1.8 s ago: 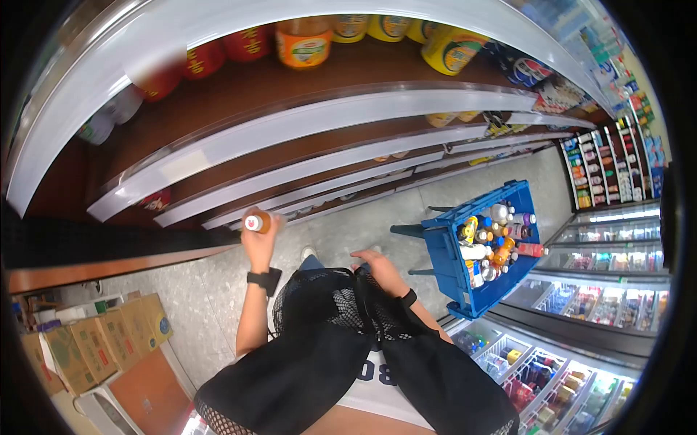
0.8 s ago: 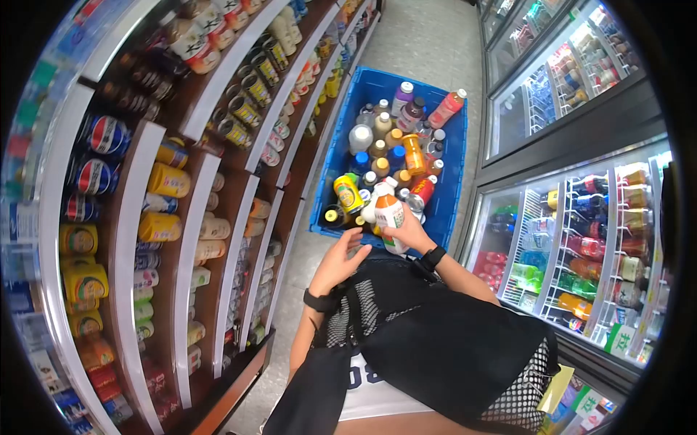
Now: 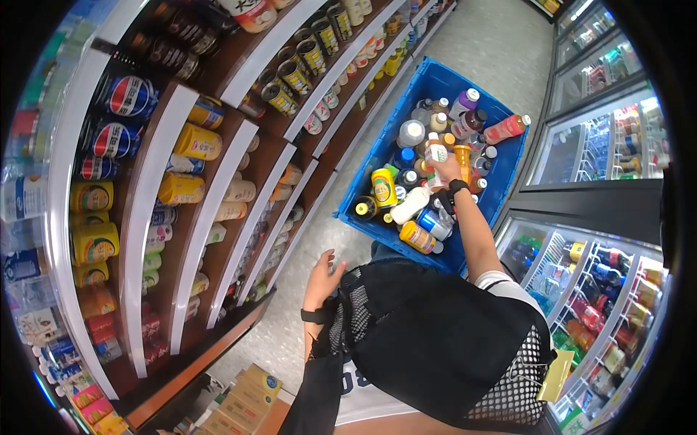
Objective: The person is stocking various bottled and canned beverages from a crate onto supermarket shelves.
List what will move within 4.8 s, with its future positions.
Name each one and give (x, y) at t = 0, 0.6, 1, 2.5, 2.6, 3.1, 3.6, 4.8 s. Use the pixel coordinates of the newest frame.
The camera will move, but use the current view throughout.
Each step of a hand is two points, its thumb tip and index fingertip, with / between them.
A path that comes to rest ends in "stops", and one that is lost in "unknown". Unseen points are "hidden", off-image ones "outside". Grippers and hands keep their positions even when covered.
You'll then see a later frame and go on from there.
red can: hidden hidden hidden (175, 346) (187, 337) (314, 291) (440, 226) (442, 246)
left hand: (345, 261)/(332, 248) (250, 297)/(243, 291) (171, 350)/(167, 357) (188, 334)/(164, 338) (207, 329)/(181, 322) (333, 308)/(306, 265) (381, 277)/(380, 255) (317, 271)/(307, 256)
right hand: (426, 160)/(442, 154) (401, 177)/(412, 163) (304, 243)/(303, 226) (268, 316)/(265, 306) (257, 324)/(252, 309) (317, 279)/(324, 253) (424, 229)/(443, 213) (433, 252)/(453, 234)

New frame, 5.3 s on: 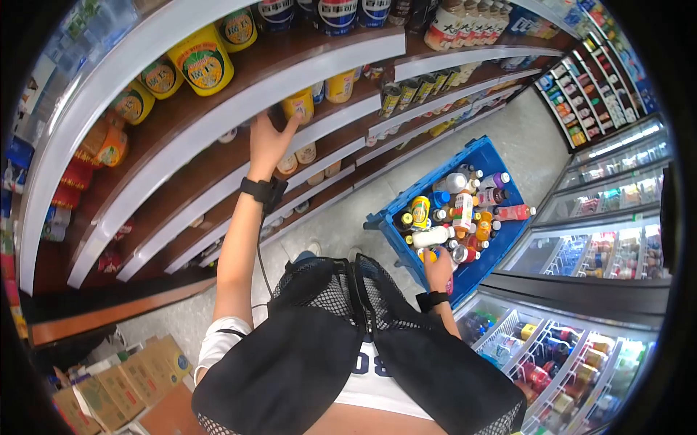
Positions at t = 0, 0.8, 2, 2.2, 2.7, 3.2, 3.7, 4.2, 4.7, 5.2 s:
yellow cup with yellow lid: (297, 105) (291, 132) (442, 227) (468, 230) (481, 210) stops
slim silver and blue can: hidden hidden hidden hidden hidden hidden hidden (253, 129) (355, 229) (379, 254)
left hand: (298, 115)/(271, 99) (307, 148)/(281, 109) (436, 227)/(433, 214) (432, 232)/(431, 218) (408, 228)/(401, 216) (288, 152)/(270, 142) (245, 105)/(225, 101) (274, 126)/(242, 114) (362, 223)/(351, 191) (384, 246)/(387, 210)
right hand: (425, 248)/(436, 248) (341, 236)/(349, 226) (449, 219)/(440, 218) (467, 222)/(465, 225) (469, 202)/(485, 199) (477, 208)/(490, 209) (467, 225)/(470, 225) (427, 214)/(430, 209) (358, 230)/(363, 209) (400, 237)/(376, 238)

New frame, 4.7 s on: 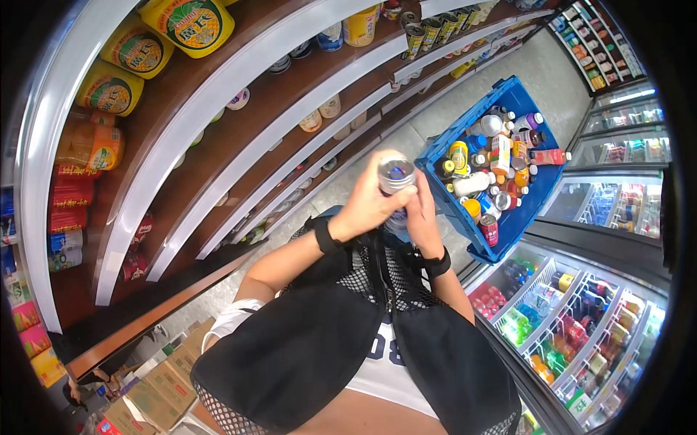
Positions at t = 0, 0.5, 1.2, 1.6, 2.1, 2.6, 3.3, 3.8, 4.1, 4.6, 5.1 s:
slim silver and blue can: (396, 187) (427, 210) (502, 214) (494, 185) (500, 166) stops
blue and white patterned bottle: (330, 37) (330, 37) (330, 37) (330, 37) (330, 37) (315, 44) (293, 55) (389, 125) (425, 187) (462, 171) (462, 194)
yellow cup with yellow lid: (360, 26) (360, 26) (360, 26) (360, 26) (360, 26) (360, 26) (360, 26) (360, 26) (360, 26) (360, 26) (343, 17)
left hand: (406, 182)/(390, 146) (430, 204)/(429, 163) (445, 180)/(443, 160) (446, 176)/(438, 158) (329, 42)/(302, 36) (335, 11)/(307, 2) (318, 39)/(305, 30) (417, 129)/(413, 118) (444, 192)/(444, 182) (468, 151)/(467, 140) (367, 18)/(319, 0)
right hand: (402, 189)/(404, 164) (444, 191)/(418, 193) (515, 200)/(497, 204) (494, 173)/(486, 174) (489, 169)/(480, 169) (502, 178)/(492, 176) (455, 174)/(448, 172) (431, 200)/(430, 196) (406, 200)/(425, 174) (452, 190)/(463, 172) (465, 207)/(475, 197)

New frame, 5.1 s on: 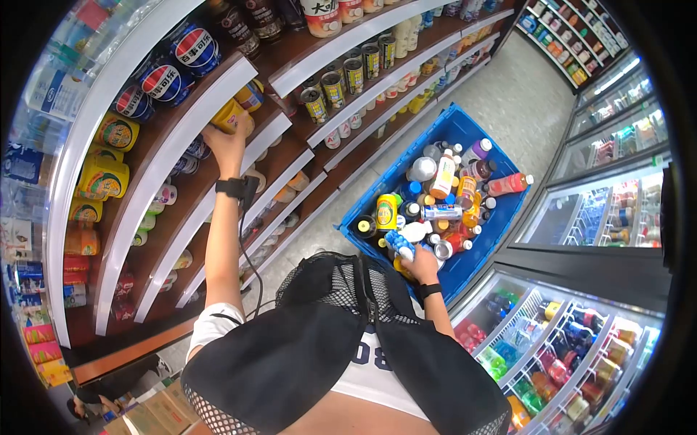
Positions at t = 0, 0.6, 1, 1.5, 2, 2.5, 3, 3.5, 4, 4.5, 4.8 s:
yellow cup with yellow lid: (228, 115) (220, 140) (339, 195) (436, 244) (465, 219) (458, 222) stops
white bottle: hidden hidden hidden hidden hidden hidden hidden hidden (125, 270) (157, 324) (209, 337)
left hand: (246, 110)/(207, 106) (246, 130)/(207, 129) (354, 209)/(337, 175) (424, 258)/(436, 224) (371, 235)/(368, 216) (277, 223)/(270, 213) (152, 242)/(142, 245) (138, 229)/(134, 225) (143, 252)/(131, 245) (193, 313)/(170, 295) (237, 341)/(227, 317)
right hand: (403, 259)/(415, 247) (407, 243)/(416, 231) (372, 235)/(383, 200) (423, 241)/(442, 228) (455, 220)/(474, 208) (445, 223)/(466, 209) (422, 224)/(434, 214) (365, 260)/(372, 253) (324, 266)/(327, 259) (232, 315)/(223, 290) (234, 358)/(227, 295)

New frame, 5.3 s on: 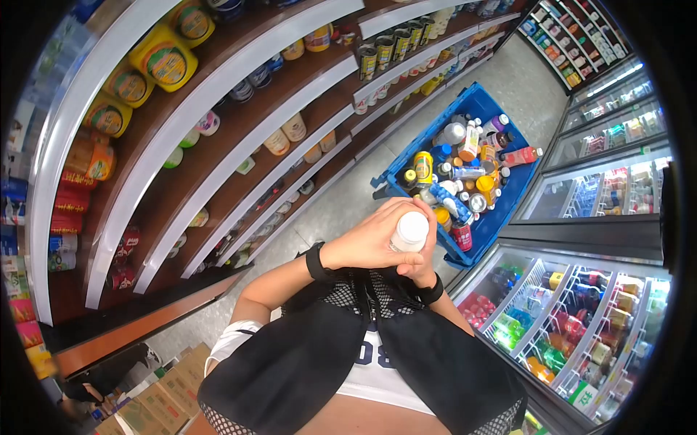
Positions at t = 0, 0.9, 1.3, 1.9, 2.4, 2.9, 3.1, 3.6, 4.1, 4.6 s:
white bottle: (409, 233) (483, 203) (476, 211) (482, 211) (488, 211) (478, 208) stops
yellow and blue can with white lid and spoon: (318, 38) (318, 38) (303, 38) (318, 42) (306, 92) (343, 196) (349, 226) (325, 236) (390, 228) (415, 222)
left hand: (417, 262)/(422, 213) (330, 45)/(302, 29) (307, 28)/(282, 17) (330, 51)/(300, 29) (320, 102)/(282, 78) (356, 219)/(342, 169) (355, 247)/(353, 197) (328, 258)/(324, 205) (239, 190)/(236, 180) (214, 208)/(211, 202)
right hand: (399, 273)/(416, 194) (471, 200)/(481, 203) (463, 210)/(479, 205) (467, 210)/(488, 205) (470, 210)/(494, 203) (348, 237)/(369, 179) (334, 245)/(358, 186) (318, 256)/(338, 198) (380, 222)/(394, 208) (427, 202)/(424, 201)

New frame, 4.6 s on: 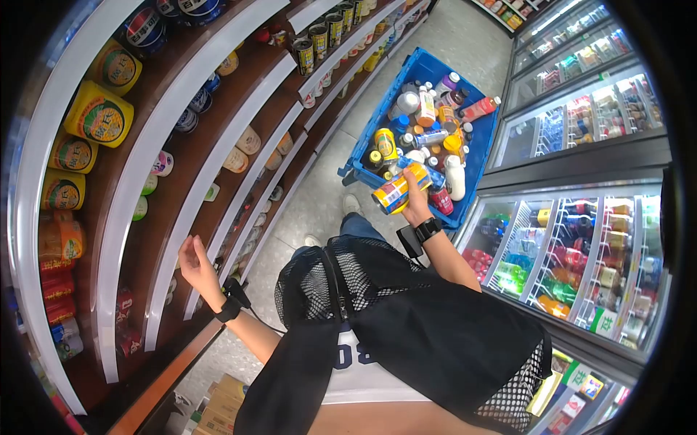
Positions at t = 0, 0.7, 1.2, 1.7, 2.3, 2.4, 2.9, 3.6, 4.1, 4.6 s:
yellow and blue can with white lid and spoon: (401, 189) (412, 144) (415, 138) (424, 132) stops
pale green bottle: hidden hidden hidden hidden (288, 182) (333, 186) (400, 199) (423, 165) (416, 154) (473, 125)
left hand: (195, 237)/(190, 232) (182, 222)/(174, 223) (129, 225)/(117, 227) (132, 207)/(115, 209) (309, 204)/(270, 167) (344, 211)/(316, 165) (419, 206)/(401, 176) (442, 156)/(431, 144) (405, 142)/(394, 131) (261, 77)/(249, 78)
right hand: (406, 166)/(403, 167) (409, 157)/(415, 135) (404, 149)/(413, 131) (384, 149)/(388, 135) (344, 189)/(341, 169) (353, 188)/(345, 165) (421, 196)/(392, 183) (440, 150)/(419, 149) (418, 135)/(404, 146) (466, 113)/(469, 121)

